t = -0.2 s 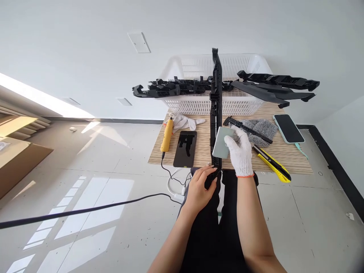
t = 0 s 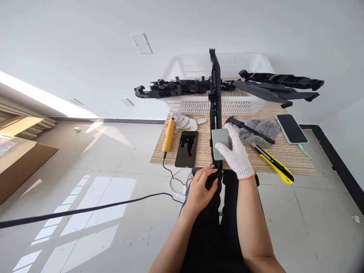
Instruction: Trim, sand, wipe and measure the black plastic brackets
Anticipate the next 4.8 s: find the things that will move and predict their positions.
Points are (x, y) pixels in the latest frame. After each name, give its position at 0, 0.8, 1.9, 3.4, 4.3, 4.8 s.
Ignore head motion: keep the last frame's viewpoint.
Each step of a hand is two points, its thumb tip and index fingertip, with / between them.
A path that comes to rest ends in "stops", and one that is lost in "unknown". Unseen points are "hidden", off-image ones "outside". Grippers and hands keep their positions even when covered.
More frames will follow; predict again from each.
white and green sanding block: (221, 144) (232, 141) (233, 141) (224, 145) (225, 145) (218, 151)
left hand: (214, 178)/(216, 171) (211, 179)/(210, 168) stops
right hand: (217, 144)/(224, 125) (228, 139)/(233, 134) (228, 143)/(230, 144) (222, 146)/(224, 147) (224, 147)/(226, 150) (221, 149)/(221, 148)

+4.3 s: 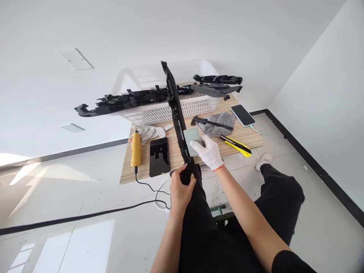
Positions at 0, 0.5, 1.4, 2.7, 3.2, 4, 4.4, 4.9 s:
long black plastic bracket: (177, 118) (178, 118) (179, 116) (184, 116) stops
white and green sanding block: (193, 141) (188, 148) (200, 137) (199, 163) (203, 168) (203, 161) (198, 169) (203, 157)
left hand: (191, 175)/(186, 166) (191, 174)/(185, 167) (194, 170)/(188, 163) (196, 173)/(193, 163) (197, 176)/(195, 165) (198, 176)/(195, 165) (197, 177)/(196, 167) (200, 178)/(196, 167)
right hand: (191, 142)/(196, 145) (189, 145)/(190, 145) (196, 139)/(199, 139) (200, 159)/(207, 146) (202, 163)/(210, 148) (199, 158)/(204, 145) (199, 161)/(204, 148) (201, 153)/(208, 140)

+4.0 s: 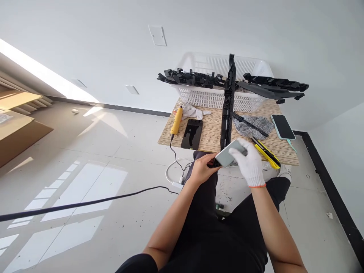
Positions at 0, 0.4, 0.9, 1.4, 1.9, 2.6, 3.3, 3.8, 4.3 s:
white and green sanding block: (230, 154) (223, 159) (231, 151) (232, 151) (234, 153) (222, 161) (225, 159) (234, 161) (222, 173)
right hand: (228, 150)/(235, 140) (227, 152)/(234, 143) (232, 146)/(240, 138) (231, 149)/(238, 141) (234, 151)/(241, 144) (228, 155)/(232, 149) (230, 154)/(235, 148) (238, 157)/(242, 148) (230, 170)/(232, 175)

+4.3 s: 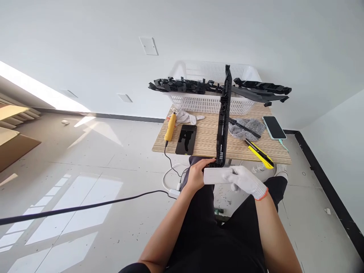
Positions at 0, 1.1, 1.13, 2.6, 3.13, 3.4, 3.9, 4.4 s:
long black plastic bracket: (224, 116) (214, 116) (215, 115) (215, 121) (218, 123) (218, 122) (219, 117) (218, 113)
white and green sanding block: (218, 176) (223, 160) (229, 156) (214, 170) (210, 176) (216, 167) (225, 152) (224, 162)
left hand: (210, 170)/(215, 160) (212, 170)/(211, 162) (213, 170)/(212, 162) (213, 171)/(212, 164) (214, 173)/(214, 165) (215, 174)/(213, 169) (213, 172)/(211, 164) (211, 169)/(207, 163)
right hand: (225, 173)/(228, 177) (226, 155)/(230, 160) (230, 153)/(233, 159) (220, 168)/(223, 168) (220, 169)/(223, 169) (223, 164)/(225, 166) (224, 171)/(227, 151) (227, 156)/(227, 162)

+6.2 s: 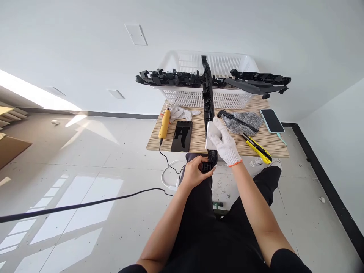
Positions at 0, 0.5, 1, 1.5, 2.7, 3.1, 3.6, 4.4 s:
long black plastic bracket: (209, 110) (210, 107) (218, 108) (221, 109) (220, 110) (222, 110) (220, 110) (213, 112)
white and green sanding block: (212, 136) (215, 136) (223, 139) (224, 139) (223, 139) (225, 139) (223, 139) (218, 141)
left hand: (213, 168)/(207, 163) (214, 167)/(211, 161) (216, 168)/(213, 163) (216, 167)/(213, 163) (218, 168)/(213, 164) (218, 169)/(213, 163) (214, 154)/(211, 149) (217, 148)/(215, 151)
right hand: (210, 135)/(214, 118) (213, 136)/(216, 119) (220, 139)/(221, 123) (220, 140)/(225, 122) (217, 136)/(222, 131) (219, 135)/(222, 130) (219, 134)/(222, 131) (212, 137)/(212, 134)

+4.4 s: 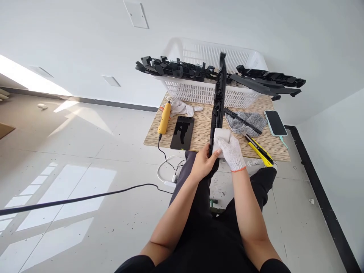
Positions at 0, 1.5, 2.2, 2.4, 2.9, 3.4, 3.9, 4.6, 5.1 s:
long black plastic bracket: (218, 111) (217, 129) (215, 127) (215, 127) (213, 127) (212, 135) (205, 141) (211, 154) (215, 156)
white and green sanding block: (221, 141) (229, 153) (226, 153) (223, 151) (219, 151) (233, 150) (238, 151) (223, 139) (219, 147)
left hand: (220, 149)/(217, 151) (212, 147)/(206, 158) (210, 145)/(204, 158) (208, 145)/(204, 158) (208, 145)/(204, 158) (210, 147)/(213, 149) (208, 148)/(209, 149) (219, 159)/(217, 154) (222, 162)/(221, 154)
right hand: (216, 137)/(215, 133) (230, 151)/(227, 150) (231, 165)/(226, 149) (232, 160)/(222, 151) (224, 153)/(219, 148) (228, 159)/(232, 144) (239, 152)/(240, 158) (222, 140)/(226, 145) (225, 142)/(228, 148)

